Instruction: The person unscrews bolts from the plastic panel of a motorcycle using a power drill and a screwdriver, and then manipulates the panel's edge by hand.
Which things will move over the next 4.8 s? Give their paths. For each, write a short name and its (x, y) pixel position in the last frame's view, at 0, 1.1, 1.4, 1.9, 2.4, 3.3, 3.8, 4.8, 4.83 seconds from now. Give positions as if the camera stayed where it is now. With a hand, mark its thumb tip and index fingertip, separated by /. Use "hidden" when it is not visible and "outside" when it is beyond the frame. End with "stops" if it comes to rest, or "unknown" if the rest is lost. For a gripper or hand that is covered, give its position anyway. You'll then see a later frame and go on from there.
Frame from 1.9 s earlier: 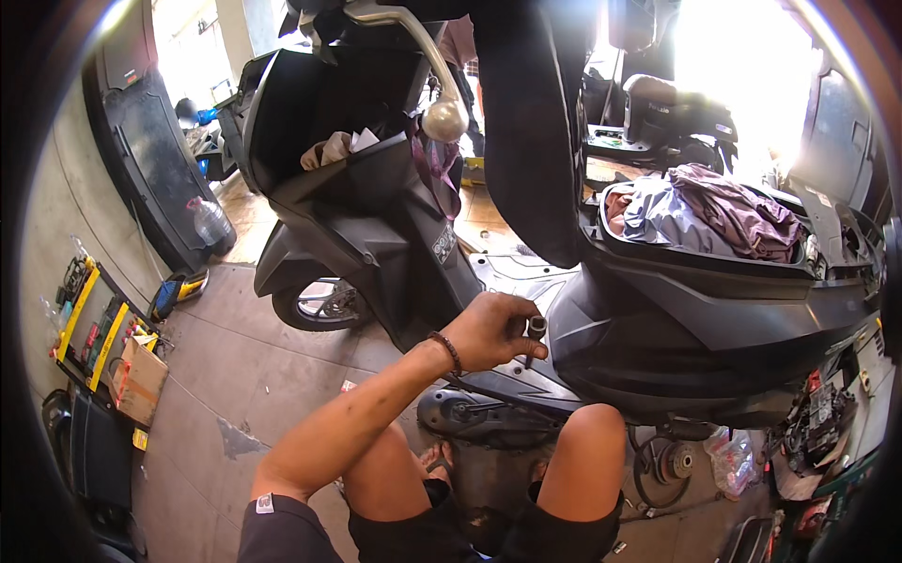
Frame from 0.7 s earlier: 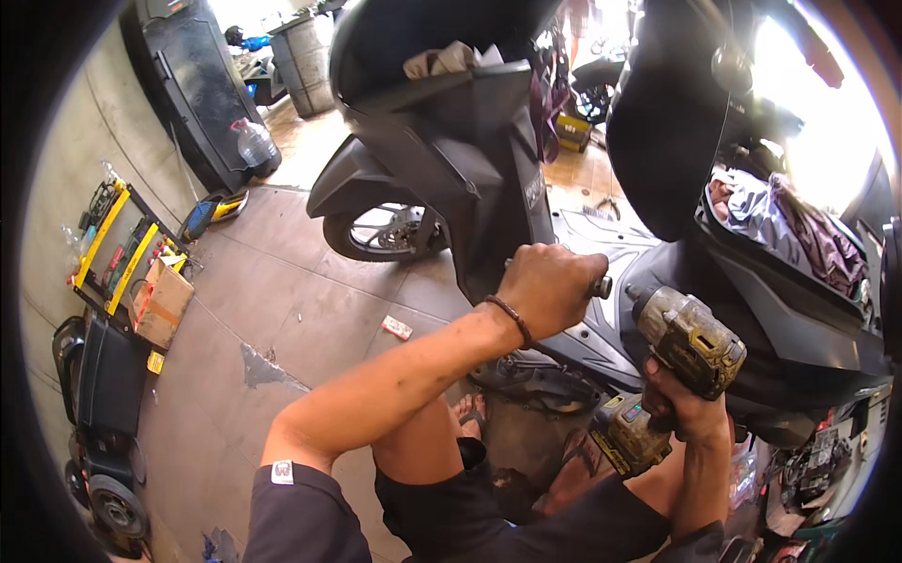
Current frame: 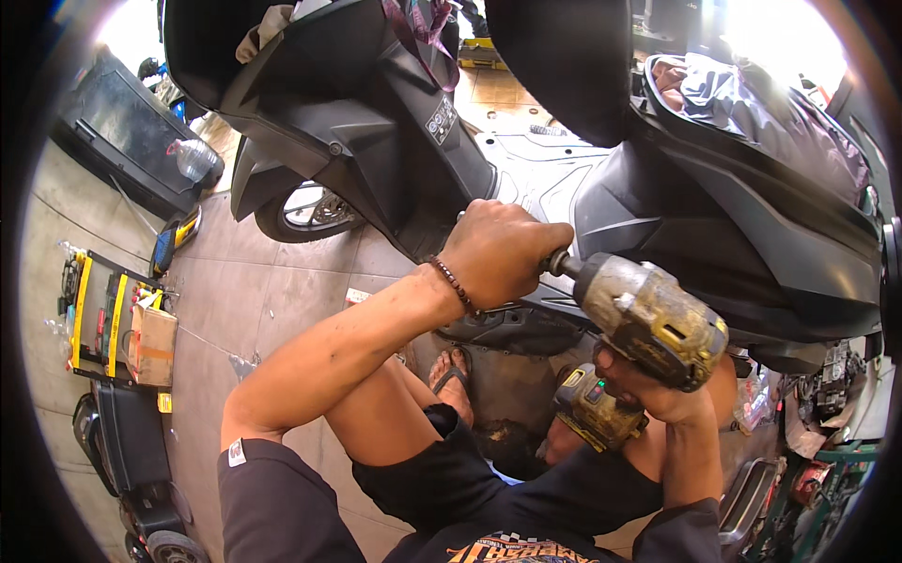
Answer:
yellow and black cordless impact driver: (641, 342) (591, 246) (577, 232) (558, 208) (567, 208) (542, 211) (488, 178) (417, 198) (416, 197)
long black socket bit: (555, 262) (563, 263) (565, 264) (559, 251) (530, 270) (539, 260) (466, 229) (435, 248) (436, 248)
left hand: (533, 257)/(547, 251) (569, 257)/(569, 204) (588, 278)/(592, 226) (566, 284)/(583, 244) (566, 255)/(570, 214) (542, 259)/(554, 239) (478, 232)/(481, 212) (448, 256)/(450, 228) (449, 257)/(452, 229)
right hand: (598, 369)/(601, 346) (570, 265)/(598, 223) (585, 248)/(596, 183) (586, 232)/(588, 165) (580, 240)/(597, 181) (571, 246)/(583, 186) (512, 212)/(536, 138) (452, 235)/(457, 155) (451, 239)/(458, 154)

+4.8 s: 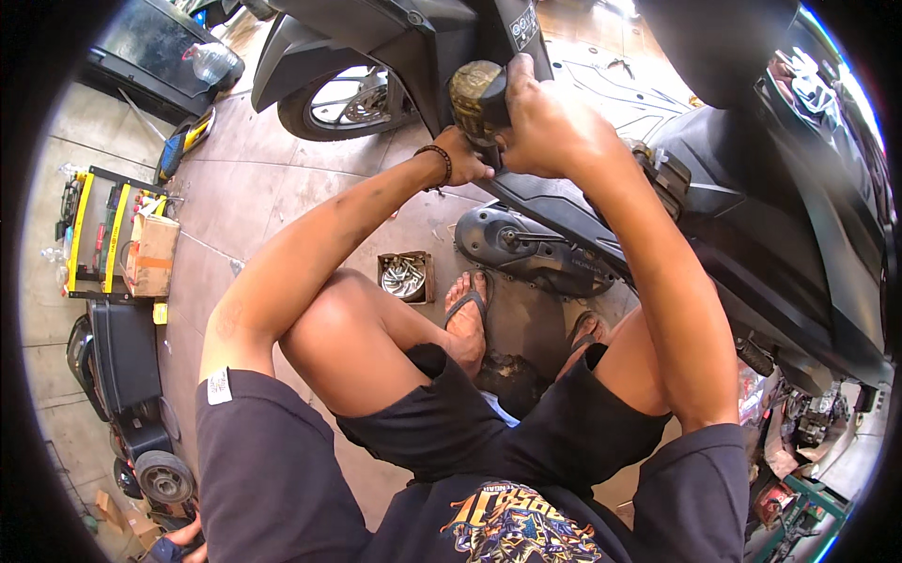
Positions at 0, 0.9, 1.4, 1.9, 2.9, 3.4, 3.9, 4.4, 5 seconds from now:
yellow and black cordless impact driver: (483, 101) (516, 98) (638, 98) (618, 93) (645, 87) (641, 98) (552, 112) (557, 102) (555, 102)
long black socket bit: (490, 162) (497, 150) (587, 119) (564, 127) (565, 98) (554, 120) (500, 159) (512, 151) (509, 151)
silver and black footboard panel: (613, 113) (613, 113) (613, 113) (613, 113) (587, 161) (591, 165) (588, 191) (595, 197) (590, 201)
left hand: (499, 175)/(505, 146) (510, 160)/(513, 147) (476, 167)/(492, 134) (491, 180)/(478, 150) (544, 124)/(544, 116) (493, 168)/(511, 143) (583, 249)/(580, 181) (577, 246)/(551, 153) (575, 240)/(555, 165)
right hand: (517, 154)/(538, 67) (541, 141)/(572, 70) (629, 105)/(664, 90) (620, 113)/(649, 102) (642, 105)/(677, 91) (632, 113)/(667, 98) (571, 141)/(596, 99) (572, 128)/(599, 71) (562, 128)/(584, 78)

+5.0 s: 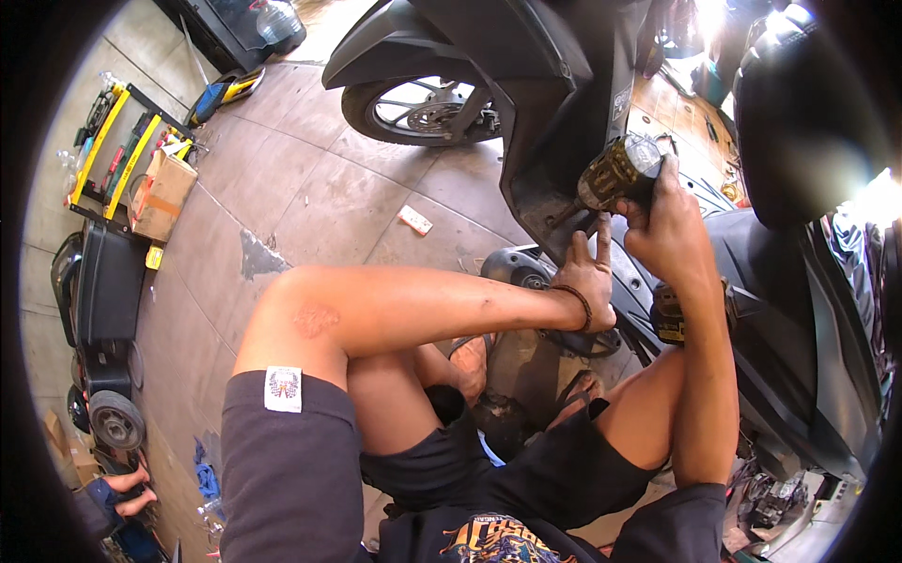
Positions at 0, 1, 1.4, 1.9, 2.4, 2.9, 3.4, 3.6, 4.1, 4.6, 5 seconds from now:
yellow and black cordless impact driver: (624, 176) (617, 178) (697, 175) (653, 112) (666, 87) (675, 101) (634, 70) (645, 80) (667, 144) (729, 254) (701, 252)
long black socket bit: (569, 211) (563, 213) (603, 172) (624, 137) (632, 121) (636, 124) (621, 120) (628, 124) (629, 158) (655, 271) (653, 284)
silver and black footboard panel: (629, 274) (627, 274) (633, 236) (638, 216) stops
left hand: (599, 304)/(596, 229) (598, 306)/(593, 227) (581, 258)/(549, 184) (606, 277)/(620, 234) (609, 280)/(622, 237) (598, 311)/(623, 240) (591, 312)/(622, 240) (589, 308)/(623, 240) (600, 271)/(606, 242) (582, 271)/(587, 253) (577, 269)/(591, 259)
right hand: (625, 203)/(656, 160) (618, 206)/(658, 160) (694, 196)/(720, 175) (658, 142)/(687, 123) (659, 98)/(682, 90) (678, 105)/(697, 84) (638, 82)/(660, 71) (644, 93)/(677, 79) (666, 173)/(697, 145) (731, 295)/(761, 267) (705, 307)/(736, 261)

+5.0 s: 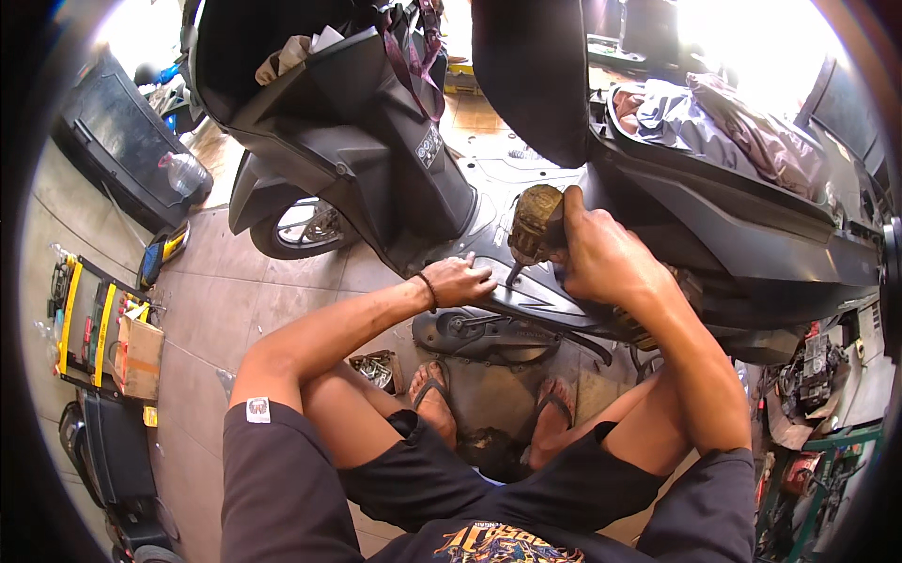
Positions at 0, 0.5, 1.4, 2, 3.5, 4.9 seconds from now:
yellow and black cordless impact driver: (541, 227) (543, 220) (534, 213) (516, 175) (686, 249) (625, 250)
long black socket bit: (513, 274) (512, 276) (510, 271) (492, 225) (572, 230) (550, 298)
silver and black footboard panel: (496, 232) (496, 232) (496, 232) (514, 246) (500, 184) (496, 160)
left hand: (479, 295)/(487, 282) (485, 296)/(497, 283) (493, 286)/(499, 275) (480, 275)/(489, 265) (530, 120)/(527, 115) (549, 188)/(538, 155)
right hand: (570, 266)/(580, 213) (565, 253)/(567, 180) (562, 248)/(562, 175) (550, 221)/(560, 146) (708, 251)/(714, 196) (638, 270)/(648, 214)

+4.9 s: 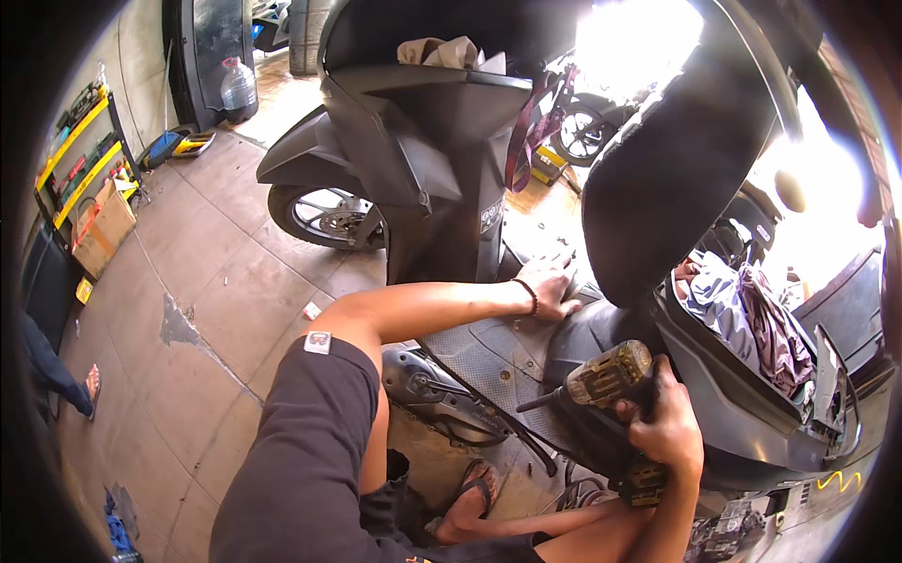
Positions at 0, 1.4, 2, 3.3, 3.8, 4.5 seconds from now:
yellow and black cordless impact driver: (615, 383) (682, 428) outside outside stops
long black socket bit: (537, 403) (598, 428) hidden hidden hidden hidden
silver and black footboard panel: (543, 253) (560, 264) stops
red-handled screwdriver: hidden hidden hidden outside (698, 546) (563, 378)
left hand: (568, 297)/(572, 262) (532, 252)/(536, 245) (526, 307)/(532, 276) (535, 354)/(547, 330) (633, 324)/(642, 305) (613, 315)/(644, 296)
right hand: (626, 408)/(654, 363) (688, 461)/(730, 404) outside outside (678, 535)/(708, 544) (555, 384)/(560, 390)

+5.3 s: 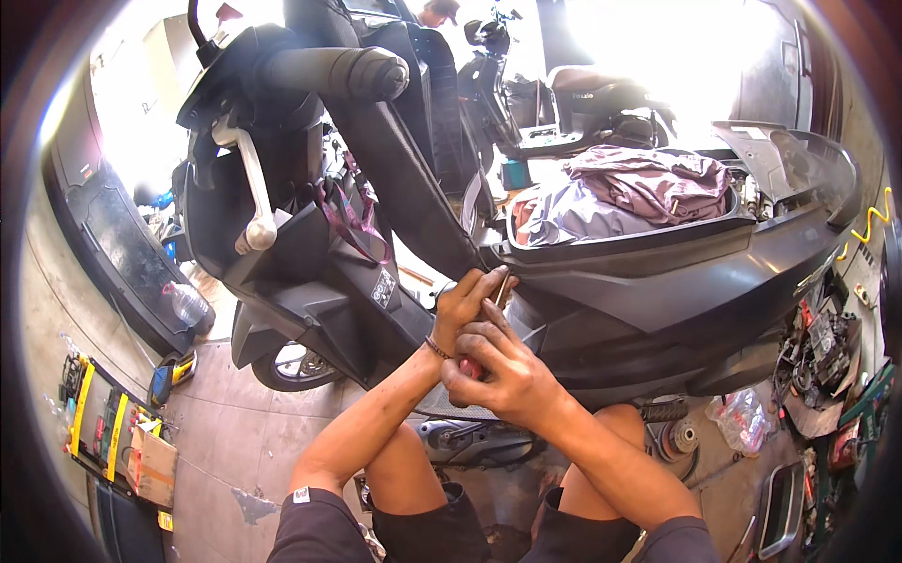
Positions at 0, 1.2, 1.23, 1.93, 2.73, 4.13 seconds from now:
red-handled screwdriver: (476, 359) (483, 335) (484, 334) (477, 338) (475, 343) (484, 340)
left hand: (503, 289)/(504, 266) (510, 288)/(501, 279) (510, 287)/(502, 281) (506, 281)/(491, 295) (507, 276)/(494, 296) (515, 279)/(502, 277)
right hand: (460, 381)/(451, 369) (452, 401)/(439, 387) (457, 403)/(441, 390) (461, 399)/(437, 385) (465, 401)/(427, 391) (470, 389)/(442, 388)

